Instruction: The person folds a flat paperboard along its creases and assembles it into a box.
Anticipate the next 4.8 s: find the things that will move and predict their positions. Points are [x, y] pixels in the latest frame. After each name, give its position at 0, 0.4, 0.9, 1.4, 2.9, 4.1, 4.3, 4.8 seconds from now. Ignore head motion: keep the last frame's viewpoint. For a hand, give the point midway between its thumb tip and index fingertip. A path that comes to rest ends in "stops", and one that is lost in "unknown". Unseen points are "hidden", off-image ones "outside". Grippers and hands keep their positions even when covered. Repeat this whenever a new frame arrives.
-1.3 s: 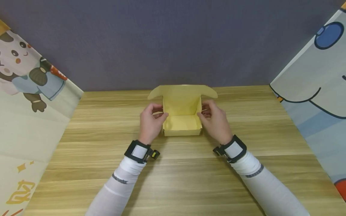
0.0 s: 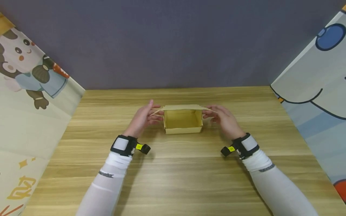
left hand: [158, 104] [165, 108] [166, 113] [167, 117] [167, 118] [158, 108] [159, 109] [160, 112]
right hand: [211, 107] [207, 107] [204, 113] [202, 117] [206, 117] [208, 106] stops

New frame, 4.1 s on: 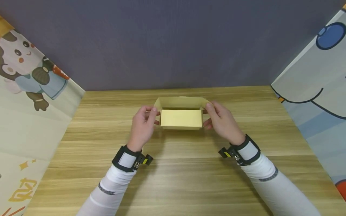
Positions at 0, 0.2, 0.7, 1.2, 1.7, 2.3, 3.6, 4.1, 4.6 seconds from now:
yellow paperboard box: [182, 115] [182, 117] [182, 118] [182, 117] [181, 118] [182, 119] [181, 123] stops
left hand: [157, 109] [158, 110] [160, 112] [160, 113] [161, 108] [162, 109] [163, 110] [162, 113] [164, 119]
right hand: [207, 107] [207, 106] [208, 105] [204, 106] [203, 106] [203, 107] [202, 109] [202, 113] [201, 119]

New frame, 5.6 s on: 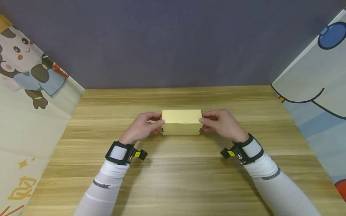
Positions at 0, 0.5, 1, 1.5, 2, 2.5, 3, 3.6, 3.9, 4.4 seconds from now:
yellow paperboard box: [182, 122] [182, 121] [181, 114] [181, 115] [182, 119] [182, 121] stops
left hand: [165, 120] [164, 119] [162, 110] [164, 115] [166, 117] [166, 118] stops
right hand: [202, 119] [202, 118] [203, 112] [202, 114] [201, 117] [200, 119] stops

